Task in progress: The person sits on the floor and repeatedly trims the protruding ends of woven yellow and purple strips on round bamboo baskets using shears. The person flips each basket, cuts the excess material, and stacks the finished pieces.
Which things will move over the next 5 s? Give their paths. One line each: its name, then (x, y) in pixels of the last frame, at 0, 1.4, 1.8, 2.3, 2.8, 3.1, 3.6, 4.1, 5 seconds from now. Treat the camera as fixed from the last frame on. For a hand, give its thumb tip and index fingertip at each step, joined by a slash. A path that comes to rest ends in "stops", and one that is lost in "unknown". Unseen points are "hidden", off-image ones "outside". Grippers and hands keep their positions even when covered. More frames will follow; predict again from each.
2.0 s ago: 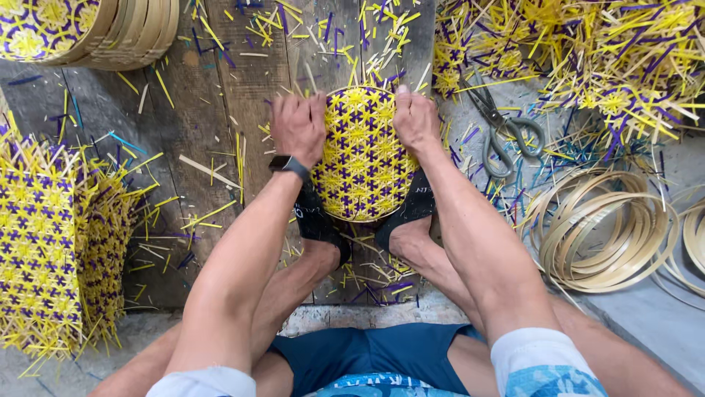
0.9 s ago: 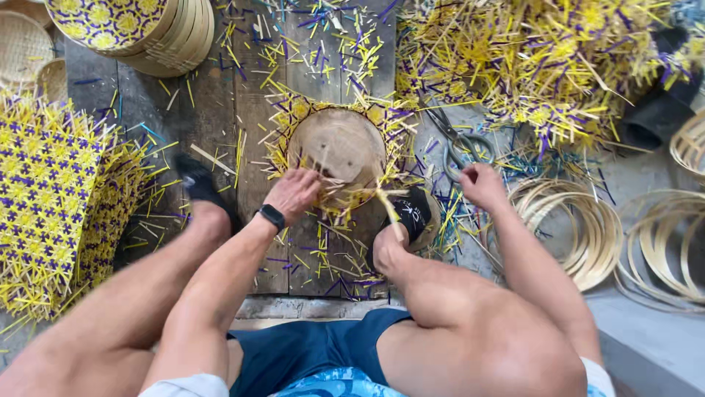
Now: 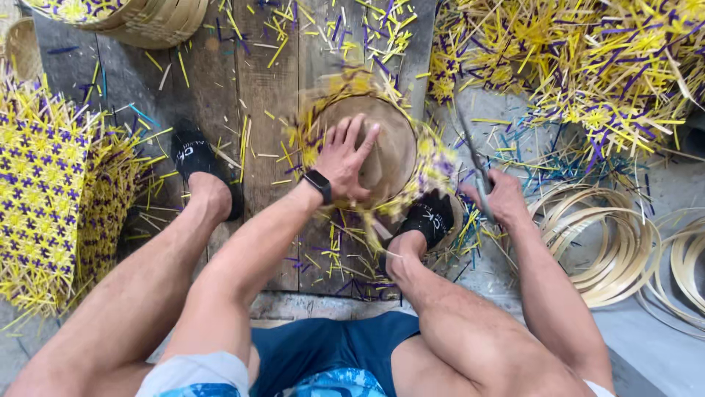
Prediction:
round yellow and purple woven basket: (363, 152) (366, 163) (366, 164) (367, 157) (367, 159) (367, 162) (366, 167) stops
round wooden mold with handle: (365, 151) (370, 163) (369, 166) (370, 160) (368, 162) (368, 163) (366, 168) stops
large metal shears: (476, 165) (441, 141) (442, 146) (446, 143) (440, 138) (426, 127) (426, 130) (424, 126) (433, 137)
left hand: (369, 193)/(379, 120) (369, 186)/(381, 138) (367, 191)/(390, 148) (383, 194)/(369, 137) (391, 188)/(348, 133) (385, 198)/(361, 134) (371, 206)/(374, 136) (387, 189)/(347, 138) (366, 204)/(374, 140)
right hand: (462, 190)/(485, 192) (457, 152)/(468, 146) (447, 154)/(466, 146) (461, 160)/(473, 149) (457, 149)/(465, 149) (455, 139)/(461, 134) (455, 138)/(460, 134) (453, 135)/(460, 134) (456, 133)/(455, 123)

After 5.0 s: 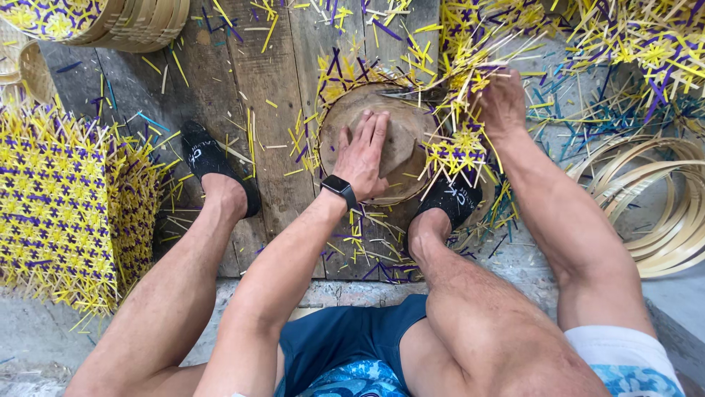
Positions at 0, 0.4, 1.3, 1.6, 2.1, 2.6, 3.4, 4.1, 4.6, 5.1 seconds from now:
round yellow and purple woven basket: (377, 143) (376, 146) (371, 144) (374, 146) (374, 149) (371, 151) (372, 161) (373, 159) (375, 157) (374, 147)
round wooden mold with handle: (377, 143) (376, 146) (371, 144) (374, 146) (374, 149) (371, 151) (372, 161) (372, 160) (375, 157) (374, 147)
large metal shears: (454, 97) (445, 102) (443, 102) (444, 105) (427, 99) (446, 105) (511, 79) stops
left hand: (385, 181)/(385, 111) (372, 184)/(391, 120) (405, 173)/(392, 129) (403, 183)/(401, 137) (388, 196)/(403, 152) (386, 193)/(395, 174) (376, 105)/(368, 101) (319, 138)/(312, 137) (321, 140)/(318, 140) (353, 195)/(353, 185)
right hand: (482, 89)/(480, 76) (493, 106)/(489, 105) (465, 113)/(477, 98) (469, 115)/(488, 97) (450, 117)/(475, 92) (467, 122)/(490, 101) (450, 139)/(460, 125) (420, 155)/(438, 151) (431, 145)/(439, 143) (430, 161)/(432, 161)

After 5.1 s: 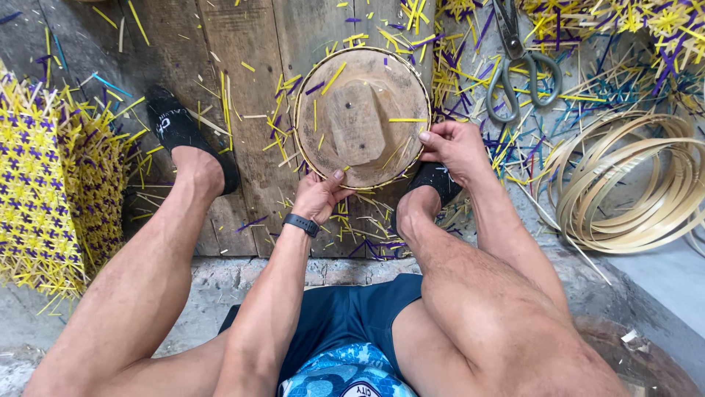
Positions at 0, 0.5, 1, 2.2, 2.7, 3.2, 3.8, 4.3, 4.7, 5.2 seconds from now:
round yellow and purple woven basket: (362, 118) (360, 112) (364, 61) (316, 87) (337, 80) outside outside outside outside outside
round wooden mold with handle: (362, 118) (360, 112) (379, 79) (407, 93) (370, 82) (333, 71) stops
left hand: (339, 170)/(340, 159) (344, 169)/(338, 157) (332, 138)/(314, 87) (235, 41)/(252, 42) (405, 146)/(404, 112) outside outside outside outside outside
right hand: (422, 135)/(423, 135) (418, 133)/(421, 132) (397, 103)/(414, 71) (426, 121)/(416, 112) (427, 129)/(424, 122) (427, 120)/(427, 112) (429, 119)/(430, 112) (428, 120)/(428, 111) (428, 118)/(428, 111) (428, 114)/(427, 107)

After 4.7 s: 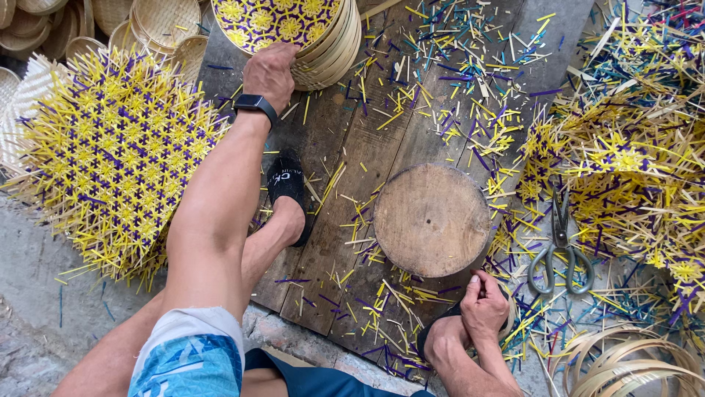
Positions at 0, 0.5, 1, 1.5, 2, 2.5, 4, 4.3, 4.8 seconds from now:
round yellow and purple woven basket: (278, 19) (276, 23) (276, 60) stops
yellow and purple woven mat: (123, 160) (123, 160) (125, 120) (270, 83) (431, 208) (423, 198) (415, 197) (436, 210) (436, 210)
thin bamboo hoop: hidden hidden hidden hidden hidden hidden outside outside (494, 240)
left hand: (281, 55)/(296, 45) (276, 70)/(263, 23) (173, 174)/(163, 160) (229, 140)/(225, 117) (376, 218)/(351, 189) (366, 200)/(346, 178) (380, 278)/(418, 236) (445, 264)/(444, 223) (414, 184)/(426, 196)
right hand: (475, 277)/(476, 271) (476, 273)/(476, 267) (475, 264)/(476, 258) (491, 263)/(484, 256) (483, 255)/(487, 244) (479, 243)/(485, 233) outside outside (646, 331)/(637, 291)

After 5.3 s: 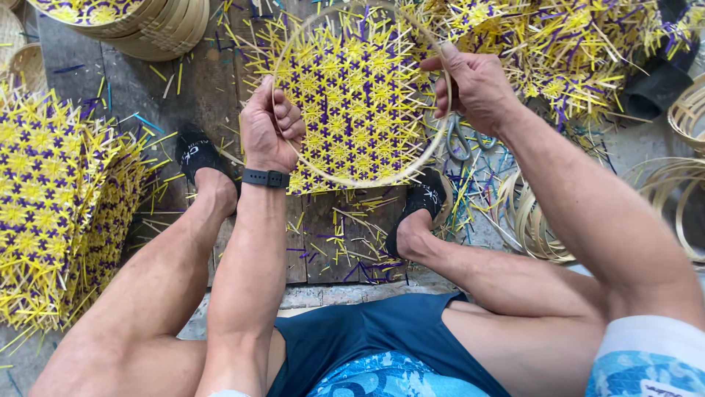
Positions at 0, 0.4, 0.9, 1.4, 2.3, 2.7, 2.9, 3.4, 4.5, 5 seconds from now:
yellow and purple woven mat: (347, 105) (347, 105) (347, 105) (347, 105) (347, 113) (345, 115) (347, 118) (343, 129) (349, 93) (331, 143)
thin bamboo hoop: (361, 94) (341, 118) (337, 118) (339, 119) (344, 118) (347, 120) (348, 122) (344, 132) (352, 88) (330, 142)
left hand: (263, 77)/(274, 97) (282, 121)/(274, 112) (282, 128)/(273, 122) (285, 131)/(278, 127) (335, 78)/(332, 57) (336, 64)/(335, 65) (333, 70)/(333, 70) (333, 66)/(328, 81) (346, 94)/(324, 72) (298, 184)/(307, 165)
right hand: (444, 53)/(428, 73) (396, 108)/(398, 98) (393, 112)/(395, 101) (395, 110)/(398, 103) (327, 180)/(327, 128) (321, 187)/(319, 145) (318, 185)/(314, 149) (351, 70)/(354, 75) (557, 99)/(566, 106) (457, 150)/(476, 126)

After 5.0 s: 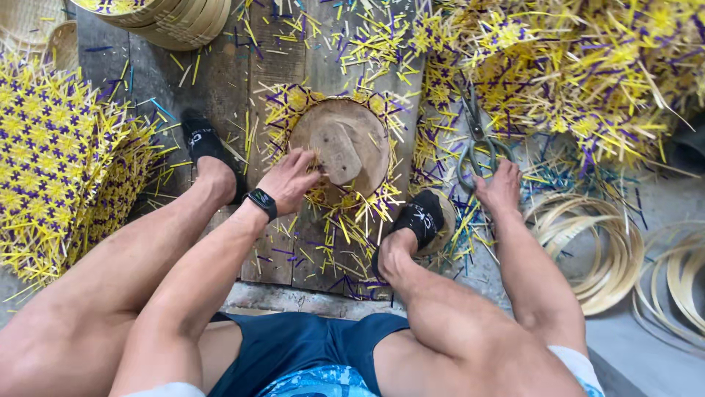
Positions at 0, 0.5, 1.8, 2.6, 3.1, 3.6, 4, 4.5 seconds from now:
round wooden mold with handle: (339, 149) (336, 149) (362, 164) (358, 166) (358, 168) (357, 169) stops
large metal shears: (477, 137) (475, 180) (431, 156) (427, 152) (426, 156) (420, 153) (415, 146) (433, 157)
yellow and purple woven mat: (339, 154) (336, 151) (360, 166) (354, 167) stops
thin bamboo hoop: (339, 152) (336, 150) (361, 165) (356, 167) (357, 168) stops
left hand: (301, 190)/(313, 173) (356, 169)/(337, 114) (365, 192)/(368, 145) (362, 198)/(374, 150) (383, 187)/(336, 136) (370, 205)/(355, 139) (363, 207)/(356, 140) (378, 181)/(318, 157)
right hand: (475, 177)/(501, 156) (458, 207)/(478, 206) (449, 170)/(460, 161) (442, 165)/(452, 159) (437, 164)/(448, 150) (436, 161)/(450, 154) (427, 153)/(440, 141) (442, 175)/(468, 158)

